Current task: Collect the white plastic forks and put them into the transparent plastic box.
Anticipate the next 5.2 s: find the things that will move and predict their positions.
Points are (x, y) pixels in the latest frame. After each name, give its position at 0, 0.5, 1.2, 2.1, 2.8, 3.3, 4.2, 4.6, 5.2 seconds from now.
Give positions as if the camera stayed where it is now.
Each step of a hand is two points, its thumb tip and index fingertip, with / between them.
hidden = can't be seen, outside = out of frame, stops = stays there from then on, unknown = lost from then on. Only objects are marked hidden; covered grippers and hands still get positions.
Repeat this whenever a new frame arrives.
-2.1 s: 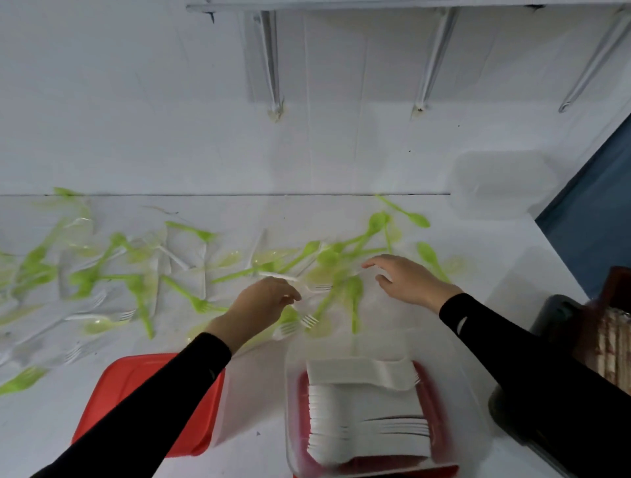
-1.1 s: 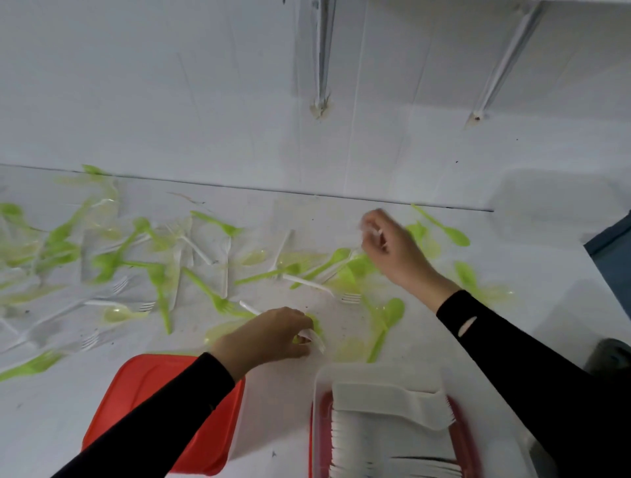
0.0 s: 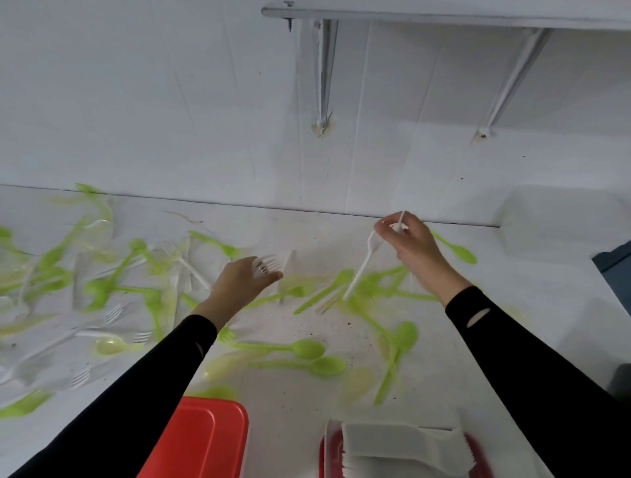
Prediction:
bunch of white plastic forks: (263, 267) (267, 275) (373, 297) (457, 300) (448, 300) (470, 305) (477, 314) (460, 312) (471, 314)
white plastic fork: (364, 262) (396, 273) (448, 290) (492, 307) (512, 361) (537, 375) (530, 367) (523, 349) (512, 323)
white plastic fork: (333, 299) (333, 299) (506, 327) (621, 424) stops
left hand: (278, 272)/(258, 280) (278, 283)/(266, 285) (386, 303)/(373, 297) (451, 306)/(445, 297) (429, 266)/(440, 264) (443, 267)/(459, 261) (437, 272)/(457, 275) (428, 286)/(443, 271) (429, 270)/(441, 260)
right hand: (377, 223)/(378, 225) (352, 267)/(368, 275) (453, 240)/(464, 260) (468, 306)/(470, 304) (471, 297)/(459, 303) (467, 307)/(486, 329) (464, 301)/(482, 327) (474, 310)/(474, 331) (474, 315)/(479, 338)

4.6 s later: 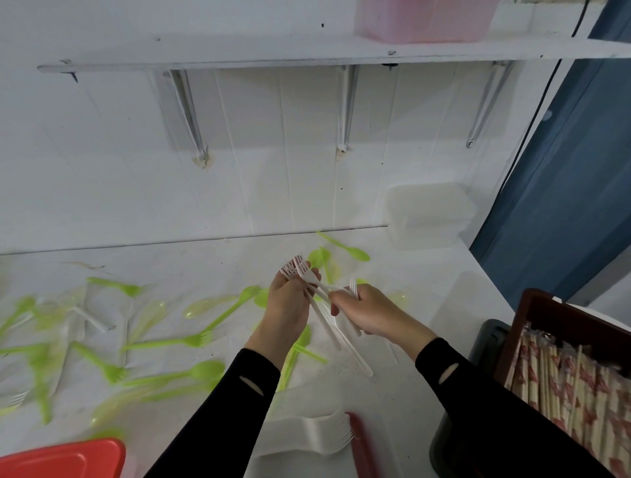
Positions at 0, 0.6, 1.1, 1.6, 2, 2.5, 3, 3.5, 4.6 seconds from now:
bunch of white plastic forks: (314, 299) (319, 298) (322, 310) (312, 314) (301, 315) (320, 303) (328, 302) (319, 305) (313, 311)
white plastic fork: (370, 320) (359, 300) (347, 299) (341, 311) (352, 318) (360, 310) (362, 312) (369, 306) hidden
white plastic fork: (353, 350) (353, 350) (353, 350) (353, 350) (353, 350) (353, 350) (353, 350) (353, 350) (347, 305)
left hand: (305, 285)/(311, 268) (302, 269)/(313, 259) (301, 255)/(317, 252) (282, 259)/(305, 264) (263, 259)/(300, 271) (306, 279)/(307, 262) (317, 269)/(327, 272) (296, 260)/(311, 268) (289, 268)/(298, 269)
right hand: (338, 297)/(338, 315) (338, 301)/(343, 320) (319, 304)/(337, 315) (320, 305)/(324, 308) (316, 293)/(312, 308) (331, 277)/(323, 285) (332, 275)/(323, 287) (353, 281)/(351, 271) (343, 300)/(337, 294)

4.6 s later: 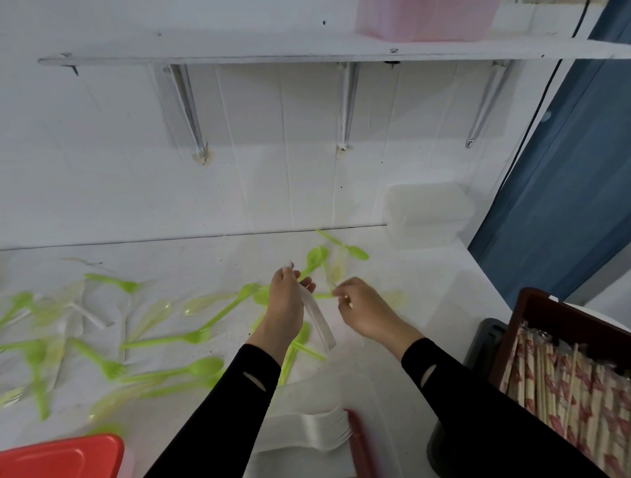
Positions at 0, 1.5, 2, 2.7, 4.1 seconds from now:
bunch of white plastic forks: (313, 309) (318, 298) (316, 293) (328, 278) (317, 441)
left hand: (288, 266)/(298, 267) (299, 256)/(303, 250) (287, 249)/(291, 246) (326, 273)/(333, 266) (310, 460)/(319, 438)
right hand: (342, 298)/(336, 292) (311, 300)/(308, 269) (311, 307)/(309, 269) (329, 293)/(330, 260) (326, 308)/(331, 313)

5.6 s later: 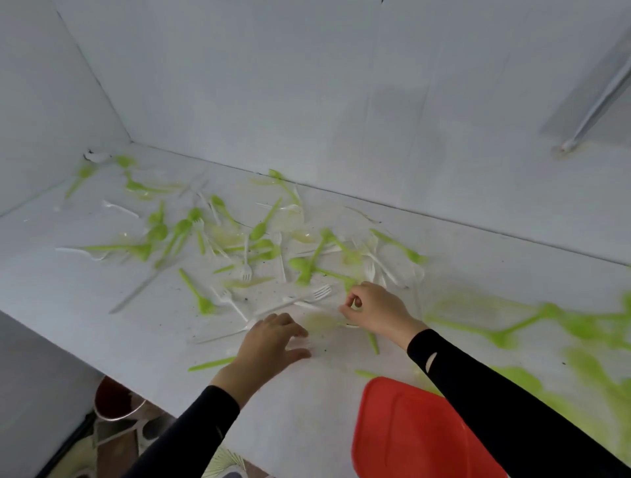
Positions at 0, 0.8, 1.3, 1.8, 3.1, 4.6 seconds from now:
bunch of white plastic forks: (237, 332) (250, 290) (251, 290) (316, 244) (325, 265) (301, 276)
white plastic fork: (320, 309) (328, 292) (324, 283) (407, 279) (395, 256) (334, 291)
left hand: (312, 351)/(305, 335) (268, 306)/(255, 292) (257, 295)/(260, 291) (328, 253)/(319, 234) (329, 233)/(334, 241) (294, 226)/(300, 248)
right hand: (341, 305)/(350, 308) (343, 273)/(348, 276) (316, 288)/(326, 290) (407, 254)/(407, 258) (388, 267)/(401, 269) (320, 268)/(322, 270)

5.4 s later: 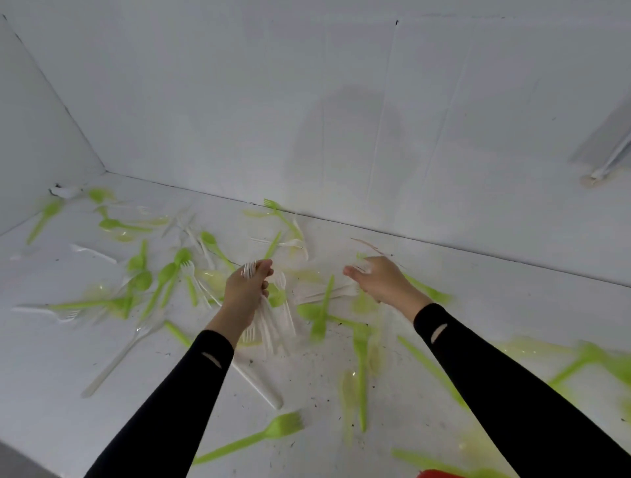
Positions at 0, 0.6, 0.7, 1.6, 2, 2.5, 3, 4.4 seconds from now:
bunch of white plastic forks: (262, 310) (273, 305) (275, 303) (372, 313) (394, 351) (411, 382) (414, 412) (215, 370)
white plastic fork: (361, 266) (378, 289) (382, 291) (412, 273) (427, 344) (479, 371) (448, 414) hidden
left hand: (267, 265)/(270, 267) (287, 275)/(277, 283) (293, 272)/(281, 280) (415, 311)/(390, 284) (393, 284)/(403, 283) (416, 292)/(410, 306) (438, 350)/(423, 346) (161, 288)/(213, 302)
right hand: (345, 268)/(350, 277) (374, 298)/(375, 285) (376, 300)/(379, 286) (388, 304)/(409, 288) (390, 354)/(422, 366) (437, 371)/(440, 336) (426, 362)/(419, 347) (208, 343)/(205, 327)

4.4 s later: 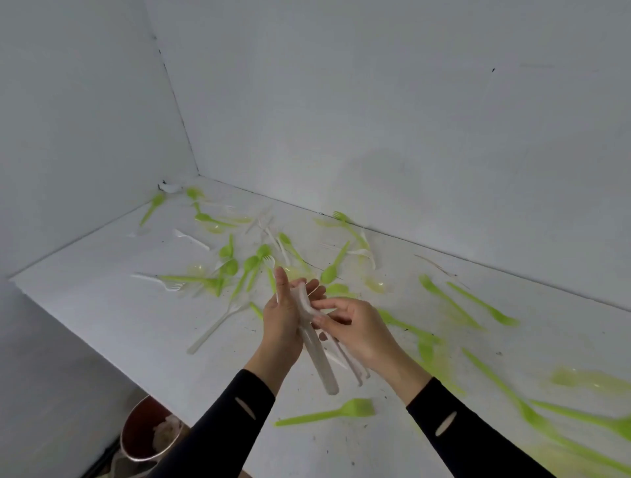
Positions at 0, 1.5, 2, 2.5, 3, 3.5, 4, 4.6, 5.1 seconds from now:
bunch of white plastic forks: (315, 340) (224, 301) (247, 279) (307, 295) (308, 277) (292, 291) (298, 290) (271, 258) (267, 259)
white plastic fork: hidden (309, 331) (331, 304) (323, 300) (346, 250) (364, 247) (378, 259) (392, 270) (374, 256)
left hand: (282, 265)/(312, 285) (234, 304)/(228, 298) (265, 265)/(260, 258) (308, 301)/(310, 290) (306, 280)/(307, 273) (288, 314)/(287, 292) (290, 291)/(299, 290) (301, 245)/(298, 239) (285, 237)/(287, 232)
right hand: (314, 315)/(310, 303) (322, 340)/(315, 328) (328, 316)/(332, 305) (320, 310)/(331, 309) (341, 261)/(343, 265) (364, 251)/(368, 257) (376, 272)/(379, 273) (390, 279)/(397, 280) (380, 264)/(385, 264)

